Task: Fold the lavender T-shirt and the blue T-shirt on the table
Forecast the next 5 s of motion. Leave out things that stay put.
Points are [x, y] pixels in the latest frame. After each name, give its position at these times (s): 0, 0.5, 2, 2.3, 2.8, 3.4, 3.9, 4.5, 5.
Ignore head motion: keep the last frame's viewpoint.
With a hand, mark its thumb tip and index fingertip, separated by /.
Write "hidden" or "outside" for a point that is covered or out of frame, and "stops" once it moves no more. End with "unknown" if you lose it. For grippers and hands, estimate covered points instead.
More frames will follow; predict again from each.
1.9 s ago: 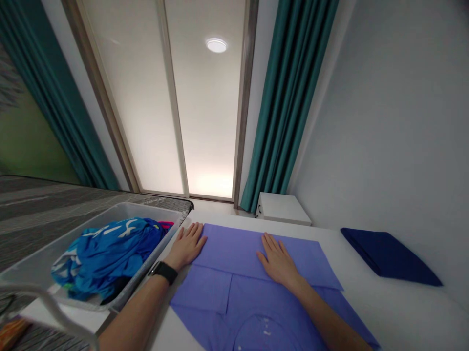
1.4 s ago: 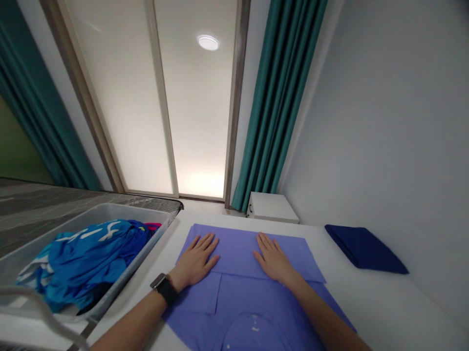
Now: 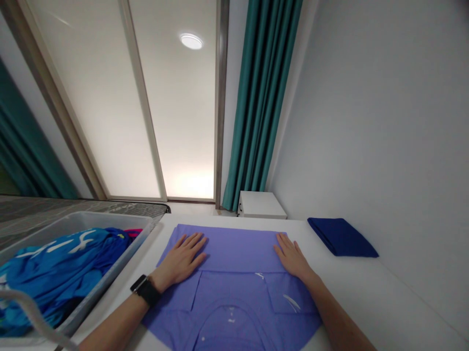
left hand: [206, 256]/[209, 240] [275, 262]/[276, 258] [286, 247]/[290, 249] [284, 264]/[286, 251] [258, 254]/[260, 237] [207, 255]/[209, 240] [194, 230]/[203, 227] [188, 230]/[190, 230] [184, 230]/[185, 231]
right hand: [275, 247]/[276, 236] [299, 233]/[286, 230] [299, 239]/[290, 236] [294, 242]/[288, 238] [281, 245]/[274, 238] [265, 253]/[264, 240] [270, 240]/[263, 231] [275, 234]/[274, 235] [280, 236]/[278, 236]

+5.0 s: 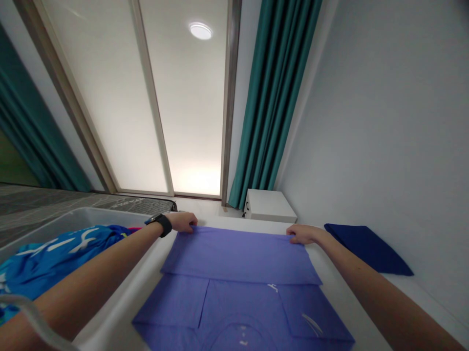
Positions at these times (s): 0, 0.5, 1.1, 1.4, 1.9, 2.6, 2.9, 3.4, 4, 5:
lavender T-shirt: [243, 289] [243, 257] [243, 261] [241, 270] stops
left hand: [190, 231]/[191, 231] [196, 208]/[198, 209] [179, 226]/[181, 228] [162, 278]/[173, 274] [160, 289]/[169, 281] [181, 285]/[189, 270] [233, 273]/[236, 251] [235, 269]/[235, 249] [234, 268]/[233, 249] [194, 241]/[197, 232]
right hand: [293, 241]/[291, 242] [290, 219]/[288, 218] [308, 238]/[305, 239] [315, 292]/[307, 289] [321, 304]/[310, 297] [309, 290]/[296, 278] [252, 272]/[250, 251] [244, 268]/[251, 248] [280, 255]/[286, 243] [281, 255]/[287, 243]

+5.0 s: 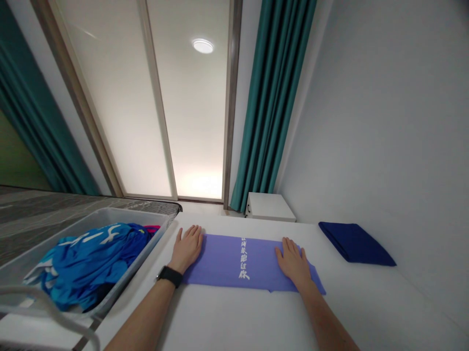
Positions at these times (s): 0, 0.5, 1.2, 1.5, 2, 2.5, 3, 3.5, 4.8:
lavender T-shirt: [243, 262] [243, 262] [243, 264] [243, 268] [245, 245] [247, 230] [248, 239] [249, 238] [257, 260]
left hand: [202, 236]/[204, 229] [207, 238]/[214, 234] [203, 243]/[206, 241] [199, 247]/[201, 245] [203, 229]/[204, 229] [202, 234]/[207, 235] [209, 252]/[206, 253] [207, 253]/[207, 251] [231, 252]/[232, 237]
right hand: [279, 249]/[284, 239] [275, 247]/[270, 237] [283, 248]/[280, 248] [289, 256]/[287, 255] [288, 234]/[283, 232] [297, 242]/[289, 239] [295, 257]/[289, 254] [291, 255]/[288, 254] [250, 250]/[252, 236]

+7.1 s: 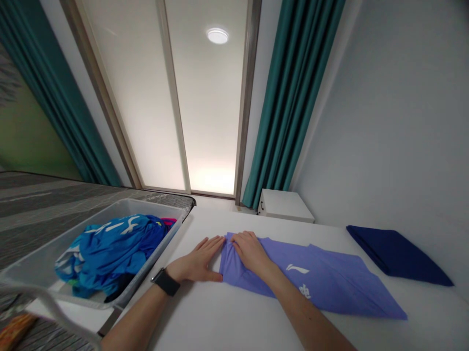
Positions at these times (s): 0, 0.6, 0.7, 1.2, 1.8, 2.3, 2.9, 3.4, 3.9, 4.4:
left hand: [220, 280]/[227, 239] [219, 278]/[227, 242] [221, 265]/[227, 242] [229, 248]/[228, 249] [229, 249]/[232, 242] [228, 249]/[231, 243] [226, 248]/[230, 243] [254, 278]/[258, 255] [241, 275]/[245, 254] [240, 267]/[244, 246]
right hand: [234, 244]/[231, 245] [237, 243]/[232, 241] [238, 242]/[233, 240] [248, 242]/[249, 243] [249, 237]/[246, 239] [260, 234]/[256, 233] [259, 235]/[254, 233] [258, 234]/[255, 232] [273, 224]/[266, 223] [246, 263]/[243, 245]

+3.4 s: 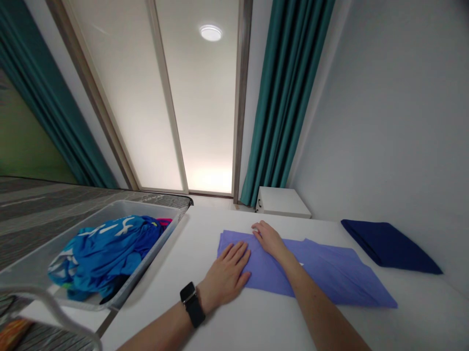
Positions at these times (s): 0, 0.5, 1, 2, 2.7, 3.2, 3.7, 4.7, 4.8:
left hand: [249, 274]/[254, 252] [237, 271]/[241, 251] [236, 264]/[240, 243] [235, 261]/[236, 243] [217, 252]/[221, 237] [222, 252]/[227, 237] [238, 266]/[243, 246] [265, 248]/[272, 241] [273, 245]/[279, 238]
right hand: [254, 231]/[252, 229] [268, 220]/[261, 219] [242, 260]/[239, 242] [242, 258]/[241, 240] [259, 253]/[258, 237] [261, 251]/[260, 235] [260, 251]/[260, 235] [309, 254]/[309, 258] [310, 252]/[310, 256]

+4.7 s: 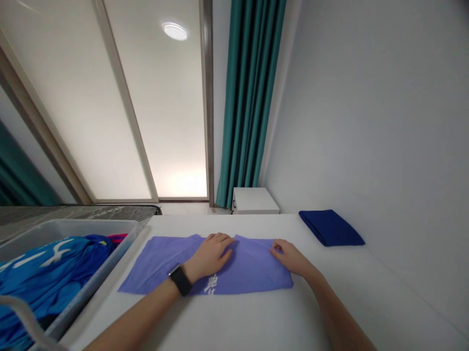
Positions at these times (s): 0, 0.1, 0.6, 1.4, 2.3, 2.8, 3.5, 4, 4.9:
left hand: [230, 250]/[237, 242] [238, 246]/[244, 238] [244, 235]/[243, 237] [217, 232]/[222, 231] [193, 238]/[194, 241] [194, 239]/[195, 242] [195, 242]/[198, 241] [196, 242]/[202, 238] [195, 245]/[202, 244]
right hand: [271, 248]/[272, 252] [272, 246]/[272, 250] [271, 247]/[265, 243] [257, 247]/[251, 239] [248, 264]/[246, 247] [256, 240]/[256, 242] [252, 239]/[251, 241] [253, 242]/[246, 241] [248, 246]/[245, 244]

